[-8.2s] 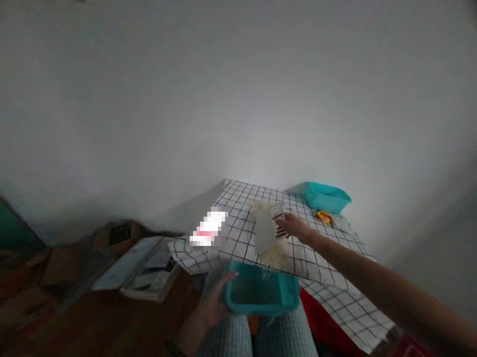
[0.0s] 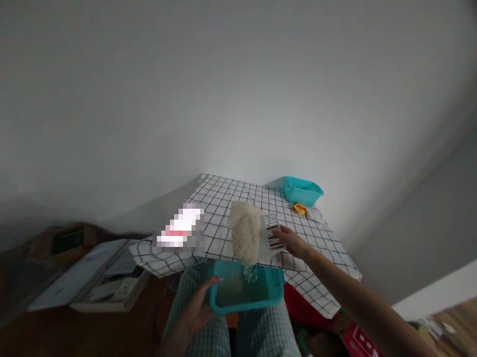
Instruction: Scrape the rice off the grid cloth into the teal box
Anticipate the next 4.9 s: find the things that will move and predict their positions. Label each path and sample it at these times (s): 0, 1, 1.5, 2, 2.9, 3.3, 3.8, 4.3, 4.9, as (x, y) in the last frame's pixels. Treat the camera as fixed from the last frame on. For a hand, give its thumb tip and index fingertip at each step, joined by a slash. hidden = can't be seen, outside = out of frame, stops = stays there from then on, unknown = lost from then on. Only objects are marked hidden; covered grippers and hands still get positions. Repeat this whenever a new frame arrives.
white slotted scraper: (271, 237) (270, 215) (237, 226) (263, 231) (270, 238) (263, 248) (235, 237) (241, 225) (239, 228)
pile of white rice: (245, 232) (241, 232) (248, 243) (243, 232) (246, 231) (242, 232) (254, 232) (248, 245) (248, 246)
left hand: (223, 278)/(226, 281) (216, 282)/(221, 282) (217, 279)/(222, 275) (216, 279)/(222, 279) (216, 278)/(221, 277) (214, 279)/(221, 278) (213, 280)/(219, 280) (214, 279)/(220, 275) (213, 279)/(219, 275)
right hand: (271, 232)/(268, 232) (274, 209)/(271, 206) (242, 221)/(240, 220) (269, 224)/(266, 223) (273, 233)/(271, 233) (270, 241)/(267, 237) (244, 229)/(242, 224) (247, 220)/(243, 220) (244, 219)/(242, 225)

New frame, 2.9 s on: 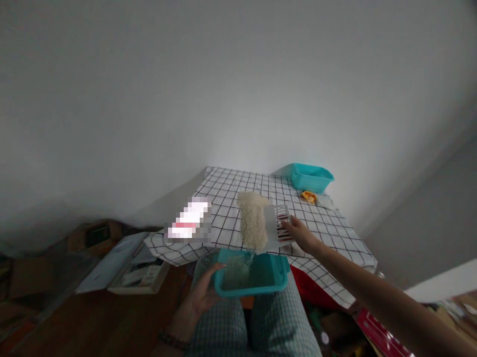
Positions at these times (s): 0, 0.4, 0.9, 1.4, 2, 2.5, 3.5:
white slotted scraper: (277, 226) (270, 236) (241, 227) (247, 215) (246, 217) (233, 214) (274, 207)
pile of white rice: (253, 220) (248, 222) (260, 221) (255, 234) (256, 235) (254, 229) (254, 219)
right hand: (280, 222)/(278, 221) (276, 230)/(274, 226) (250, 219)/(247, 214) (253, 209)/(248, 210) (249, 209)/(249, 215) (241, 210)/(239, 212) (276, 200)/(276, 203)

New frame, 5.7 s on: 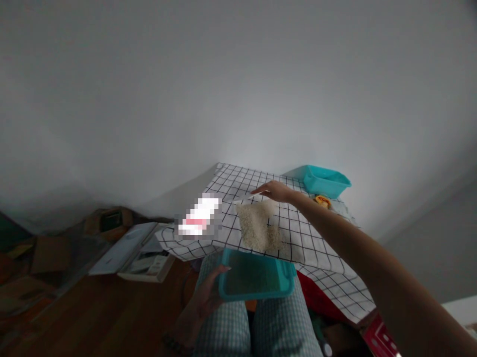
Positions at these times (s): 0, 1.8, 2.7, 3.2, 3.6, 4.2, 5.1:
white slotted scraper: (247, 196) (270, 219) hidden hidden hidden (237, 219) (260, 198)
pile of white rice: (258, 225) (262, 231) (262, 229) (262, 228) (262, 232) (262, 238) (265, 230)
right hand: (261, 193)/(251, 193) (268, 213)/(265, 211) unknown

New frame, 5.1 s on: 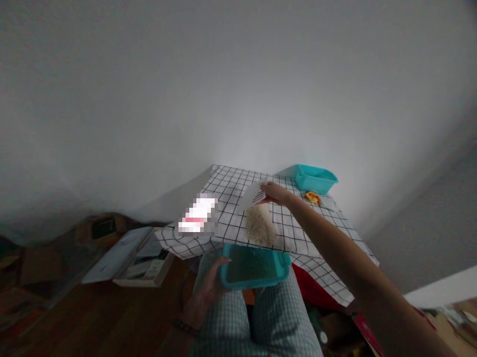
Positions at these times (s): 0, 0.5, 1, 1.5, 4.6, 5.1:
white slotted scraper: (253, 195) (263, 205) (267, 190) (252, 213) hidden (266, 192)
right hand: (259, 190)/(252, 192) (270, 194)/(264, 197) (278, 193)/(271, 188) (273, 216)/(261, 212) unknown

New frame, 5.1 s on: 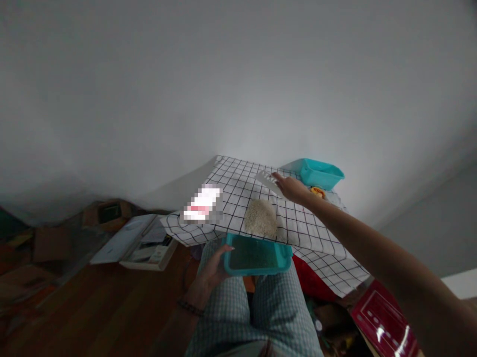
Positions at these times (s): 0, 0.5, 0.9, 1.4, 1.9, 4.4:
white slotted scraper: (271, 184) (254, 215) (259, 213) (245, 215) (266, 213) (310, 197)
pile of white rice: (261, 218) (262, 228) (262, 225) (269, 228) (271, 231) (263, 222)
right hand: (277, 183)/(273, 175) (273, 220)/(257, 214) (278, 212)/(262, 209) (264, 215)/(246, 218) (284, 205)/(268, 211) (315, 194)/(312, 196)

